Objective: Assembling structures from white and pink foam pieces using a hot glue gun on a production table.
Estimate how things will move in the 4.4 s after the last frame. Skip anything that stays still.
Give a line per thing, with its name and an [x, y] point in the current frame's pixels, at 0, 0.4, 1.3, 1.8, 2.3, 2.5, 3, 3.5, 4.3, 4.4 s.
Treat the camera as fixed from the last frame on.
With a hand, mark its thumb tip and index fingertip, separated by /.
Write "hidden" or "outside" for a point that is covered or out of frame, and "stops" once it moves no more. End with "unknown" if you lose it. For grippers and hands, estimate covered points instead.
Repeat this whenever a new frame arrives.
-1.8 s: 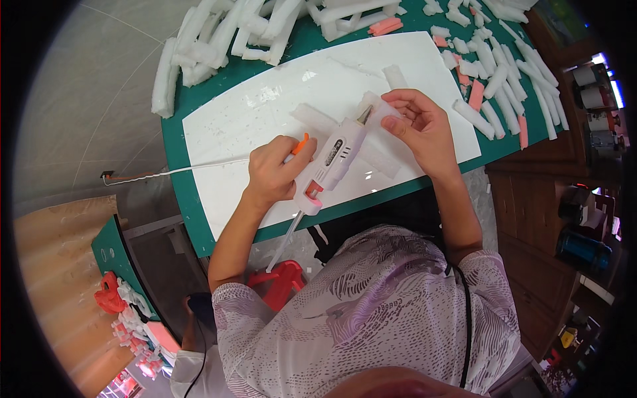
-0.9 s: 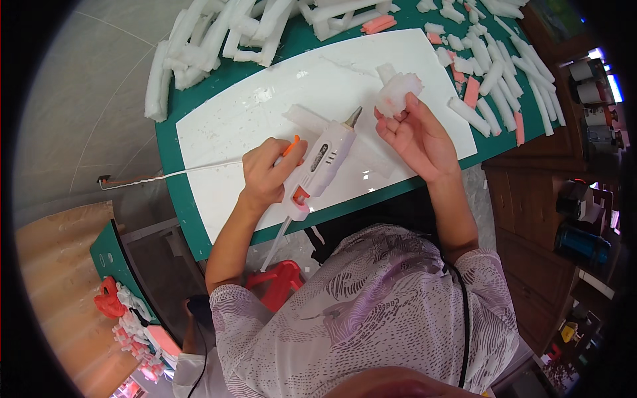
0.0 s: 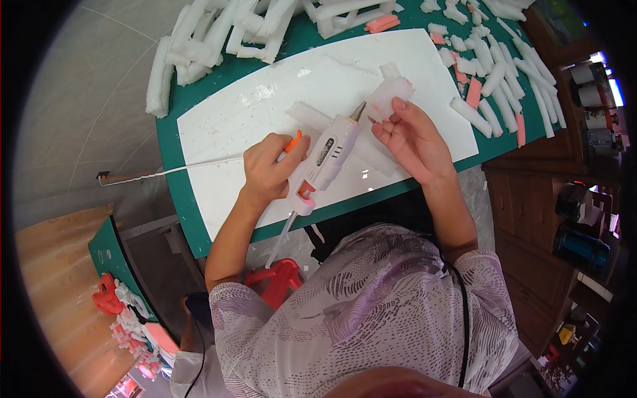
white hot glue gun: [322, 159] [326, 161] [330, 164] [328, 164] [281, 128] [263, 117] [271, 116] [320, 171] [315, 170] [315, 170]
small white foam block: hidden hidden hidden hidden hidden hidden [409, 134] [384, 136] hidden hidden
small pink-tinged foam block: [389, 98] [386, 99] [389, 99] [392, 101] [433, 99] [432, 109] [424, 124] [400, 138] [392, 135] [391, 135]
left hand: [304, 161]/[304, 138] [302, 161]/[305, 139] [307, 163]/[309, 141] [306, 163]/[310, 141] [274, 138]/[263, 112] [268, 132]/[251, 105] [267, 134]/[256, 106] [308, 180]/[308, 150] [300, 175]/[295, 161] [300, 174]/[294, 162]
right hand: [400, 98]/[390, 101] [397, 101]/[386, 100] [396, 99]/[385, 100] [394, 100]/[380, 96] [430, 108]/[420, 84] [434, 117]/[420, 92] [420, 146]/[413, 101] [406, 152]/[392, 112] [391, 147]/[383, 99] [391, 147]/[383, 99]

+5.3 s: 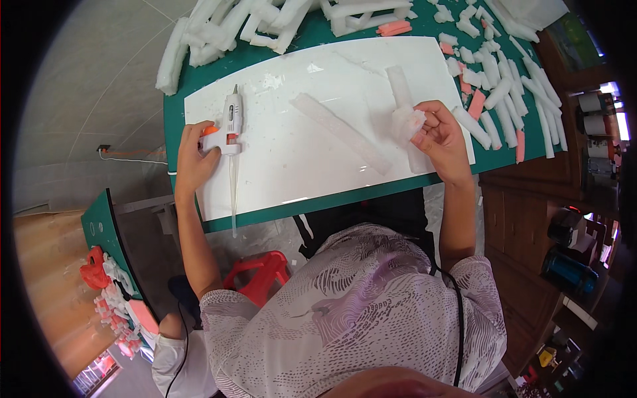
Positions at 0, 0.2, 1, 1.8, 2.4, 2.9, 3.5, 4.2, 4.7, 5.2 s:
small white foam block: [400, 123] [392, 127] [373, 172] [369, 171] [383, 173] [386, 172] [331, 163] [307, 159] [302, 155] [304, 137]
small pink-tinged foam block: [412, 122] [404, 127] [386, 174] [418, 160] [438, 127] [440, 98] [410, 111] [400, 107] [366, 107] [362, 109]
long white foam strip: [343, 132] [343, 132] [343, 132] [343, 132] [343, 132] [339, 131] [301, 120] [291, 118] [290, 108] [290, 108]
long white foam strip: [404, 101] [404, 101] [404, 101] [404, 101] [404, 101] [404, 101] [404, 101] [397, 118] [357, 118] [357, 117]
left hand: [214, 146]/[210, 122] [213, 149]/[210, 124] [380, 197]/[376, 159] [376, 188]/[371, 161] [382, 187]/[378, 161] [389, 185]/[384, 162] [334, 174]/[333, 153] [309, 178]/[304, 153] [308, 161]/[301, 142] [310, 145]/[305, 125]
right hand: [410, 136]/[412, 106] [403, 140]/[404, 110] [389, 188]/[385, 167] [416, 168]/[415, 148] [440, 136]/[434, 119] [446, 108]/[435, 92] [416, 117]/[408, 108] [405, 120]/[398, 110] [366, 111]/[369, 108] [363, 114]/[366, 110]

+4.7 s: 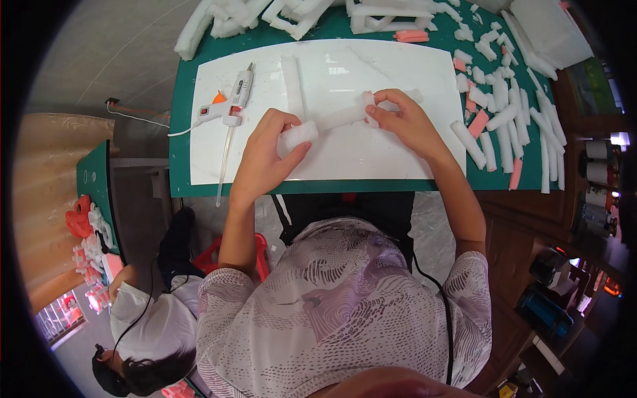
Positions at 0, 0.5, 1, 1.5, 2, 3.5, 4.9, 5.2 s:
small white foam block: [298, 137] [303, 121] [305, 116] [308, 115] [314, 116] [316, 116] hidden [319, 116]
small pink-tinged foam block: [369, 104] [365, 106] [363, 106] [362, 105] [402, 110] [431, 113] [434, 93] [428, 97]
long white foam strip: [357, 111] [354, 111] [357, 111] [357, 110] [364, 108] [372, 106] stops
left hand: [303, 144]/[299, 124] [307, 130]/[307, 110] [312, 124]/[312, 102] [316, 122]/[313, 102] [319, 123]/[318, 102] [321, 123]/[321, 102] unknown
right hand: [368, 108]/[372, 107] [365, 110]/[368, 108] [363, 112]/[369, 111] [364, 114]/[368, 111] [401, 123]/[403, 107] [434, 119]/[445, 90] [442, 104]/[432, 87] [438, 105]/[425, 91]

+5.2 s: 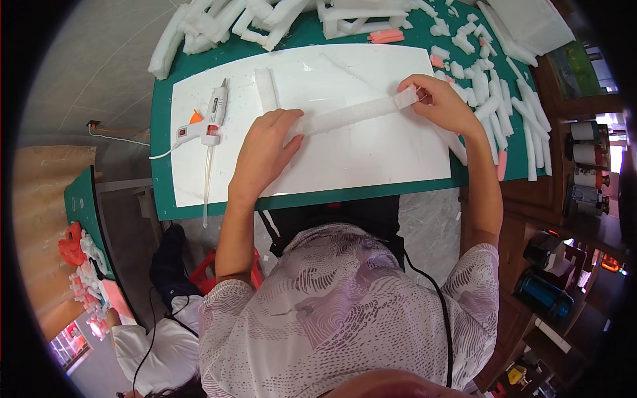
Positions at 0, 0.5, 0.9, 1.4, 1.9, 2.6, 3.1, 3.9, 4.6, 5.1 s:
small white foam block: [296, 127] [295, 127] [294, 128] [293, 128] [292, 129] [293, 128] [292, 128] [292, 119] [292, 114] [291, 110]
left hand: [297, 135]/[299, 114] [296, 136]/[297, 114] [297, 136]/[297, 113] [296, 136]/[296, 114] [296, 135]/[296, 114] [296, 134]/[296, 114] [296, 136]/[297, 113] [294, 129]/[299, 100] [292, 127]/[299, 90] [249, 129]/[241, 102]
right hand: [417, 105]/[403, 91] [403, 107]/[399, 89] [401, 106]/[398, 91] [399, 106]/[399, 91] [399, 107]/[400, 92] [399, 107]/[402, 92] [399, 108]/[402, 92] [402, 114]/[403, 96] [435, 106]/[437, 104] [427, 111]/[428, 109]

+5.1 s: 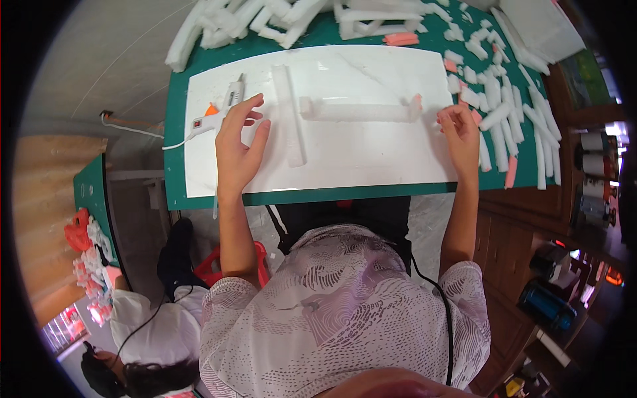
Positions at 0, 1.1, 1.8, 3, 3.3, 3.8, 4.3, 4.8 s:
white hot glue gun: [231, 103] [199, 113] [206, 109] [251, 126] stops
long white foam strip: [359, 112] [359, 112] [359, 112] [359, 112] [375, 112] stops
left hand: [264, 123]/[258, 97] [196, 135]/[194, 112] [210, 140]/[220, 120] [246, 155]/[251, 129] [246, 154]/[255, 133] [246, 154]/[254, 131] [247, 154]/[255, 131] [246, 155]/[256, 137]
right hand: [440, 115]/[441, 112] [439, 128]/[440, 123] [438, 132]/[440, 128] [318, 122]/[317, 98] [313, 120]/[315, 104] stops

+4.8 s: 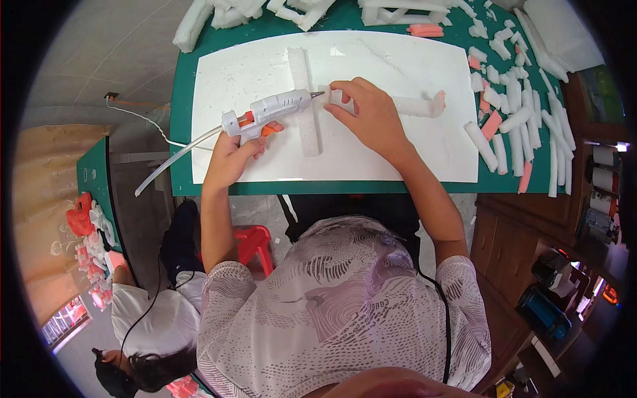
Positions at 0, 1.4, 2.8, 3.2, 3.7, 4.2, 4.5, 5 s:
white hot glue gun: [267, 111] [263, 109] [235, 116] [234, 117] [235, 120] [247, 118] [259, 118] [273, 113]
small white foam block: [324, 96] [323, 94] [324, 95] [327, 112] [384, 105] [446, 102] stops
small pink-tinged foam block: [439, 101] [437, 102] [438, 103] [434, 85] [339, 76] [334, 101] stops
long white foam strip: [400, 105] [400, 105] [381, 101] [375, 104] [376, 100] [357, 107] [408, 109] [404, 108]
left hand: [257, 140]/[268, 122] [255, 137]/[264, 121] [235, 142]/[240, 119] [235, 145]/[240, 123] [235, 147]/[240, 123] [244, 145]/[249, 120] [251, 145]/[257, 121] [262, 141]/[270, 121]
right hand: [330, 107]/[333, 89] [329, 105]/[331, 88] [355, 110]/[361, 85] [379, 101]/[381, 93] [385, 116]/[389, 114] [367, 124]/[371, 112] [336, 115]/[335, 92] [331, 114]/[329, 95]

